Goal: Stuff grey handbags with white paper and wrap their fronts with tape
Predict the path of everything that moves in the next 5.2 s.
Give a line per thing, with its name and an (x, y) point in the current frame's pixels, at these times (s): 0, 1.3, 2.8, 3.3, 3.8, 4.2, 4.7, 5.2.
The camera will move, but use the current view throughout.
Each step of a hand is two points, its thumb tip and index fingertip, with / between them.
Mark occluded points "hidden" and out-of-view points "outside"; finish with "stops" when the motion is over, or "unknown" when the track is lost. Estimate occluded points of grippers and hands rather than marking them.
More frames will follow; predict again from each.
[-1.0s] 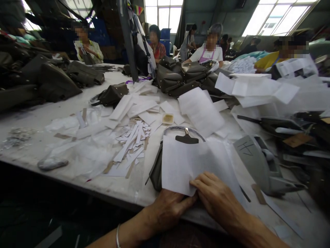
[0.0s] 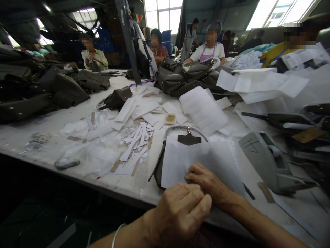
large white wrapping sheet: (197, 165) (197, 167) (199, 170) (195, 171) (195, 172) (196, 174) (197, 177) (197, 177)
left hand: (203, 209)/(211, 200) (193, 186)/(198, 181) (188, 159)/(182, 156) (188, 152)/(180, 153) (187, 151)/(180, 154) (184, 152)/(179, 153) (171, 151)/(177, 149) (187, 166)/(194, 172)
right hand: (190, 180)/(191, 188) (198, 174)/(196, 180) (192, 154)/(194, 155) (192, 150)/(194, 155) (191, 148)/(195, 144) (199, 139)/(195, 136) (191, 154)/(195, 158) (189, 162)/(194, 161)

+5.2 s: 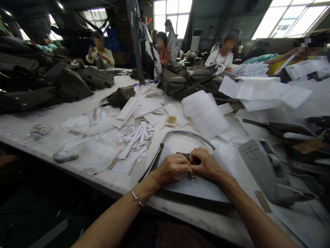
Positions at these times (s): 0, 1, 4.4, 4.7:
left hand: (185, 168)/(192, 175) (194, 206)/(194, 188) (184, 186)/(191, 177) (179, 186)/(188, 176)
right hand: (187, 164)/(193, 163) (192, 179)/(189, 182) (196, 176)/(195, 180) (216, 179)/(218, 164)

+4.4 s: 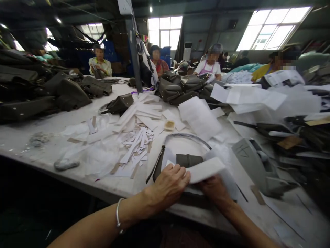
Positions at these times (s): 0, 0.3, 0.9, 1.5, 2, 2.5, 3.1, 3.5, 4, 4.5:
grey handbag: (188, 176) (188, 176) (188, 176) (188, 176) (188, 176) (191, 174) (194, 175) (191, 166) stops
white foam strip: (199, 171) (197, 175) (189, 179) (188, 179) (193, 180) (194, 177) (191, 180) (191, 177) (189, 174) (182, 167)
left hand: (185, 183)/(191, 174) (180, 183)/(188, 174) (183, 190)/(190, 183) (188, 196)/(190, 187) (168, 162)/(164, 160) (168, 151)/(165, 155) (170, 154)/(172, 146) (193, 190)/(197, 173) (185, 183)/(195, 169) (178, 175)/(189, 167)
right hand: (196, 174)/(195, 178) (213, 174)/(214, 160) (210, 183)/(201, 182) (207, 198)/(193, 178) (196, 190)/(186, 178) (200, 191)/(186, 173) (196, 191)/(185, 176) (201, 191)/(190, 178) (201, 182)/(193, 171) (193, 171)/(187, 169)

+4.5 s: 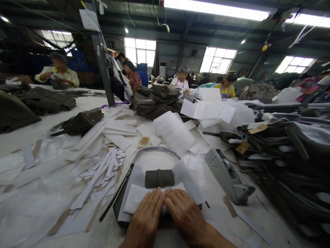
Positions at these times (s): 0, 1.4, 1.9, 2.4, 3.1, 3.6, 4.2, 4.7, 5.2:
grey handbag: (159, 193) (159, 193) (159, 193) (164, 194) (161, 196) (157, 194) (151, 189) (153, 191) (152, 192)
white foam strip: (156, 198) (156, 198) (157, 200) (162, 193) (160, 198) (154, 196) (146, 195) (151, 198) (147, 199)
white paper stuffing roll: hidden hidden outside outside (159, 229) (164, 215) (155, 212) (156, 220) (141, 226)
left hand: (151, 211)/(164, 195) (167, 217)/(172, 197) (165, 216)/(170, 198) (162, 207)/(171, 196) (164, 216)/(171, 200) (161, 213)/(166, 191) (157, 205)/(163, 191) (166, 219)/(168, 198) (161, 215)/(166, 200)

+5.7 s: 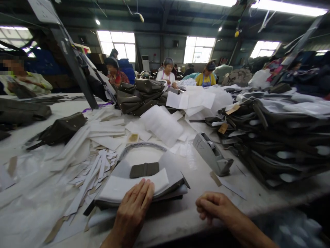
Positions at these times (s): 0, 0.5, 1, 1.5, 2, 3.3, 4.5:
grey handbag: (142, 180) (146, 185) stops
white foam strip: (135, 187) (143, 190) (140, 189) (138, 189) (139, 192) (139, 194) (142, 192)
translucent wrapping tape strip: hidden hidden hidden (178, 149) (184, 141) (163, 186) (176, 177)
left hand: (146, 199)/(156, 185) (151, 197)/(155, 190) (150, 197)/(155, 188) (147, 202)/(155, 189) (151, 205)/(159, 191) stops
right hand: (199, 202)/(198, 209) (139, 145)/(139, 143) (135, 138)/(135, 138) (181, 151)/(183, 150) (184, 137)/(186, 143) (163, 167)/(161, 162) (180, 156)/(183, 154)

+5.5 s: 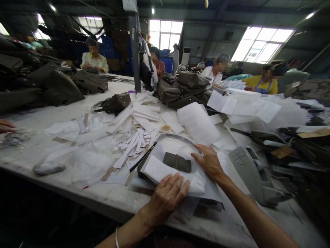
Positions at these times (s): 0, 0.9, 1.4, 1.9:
white foam strip: (173, 176) (163, 169) (159, 167) (160, 166)
translucent wrapping tape strip: (196, 180) (185, 172) (181, 166) (181, 169)
left hand: (182, 194)/(189, 184) (168, 185)/(178, 178) (164, 184)/(171, 174) (164, 184)/(172, 176)
right hand: (195, 150)/(195, 145) (207, 171)/(204, 169) unknown

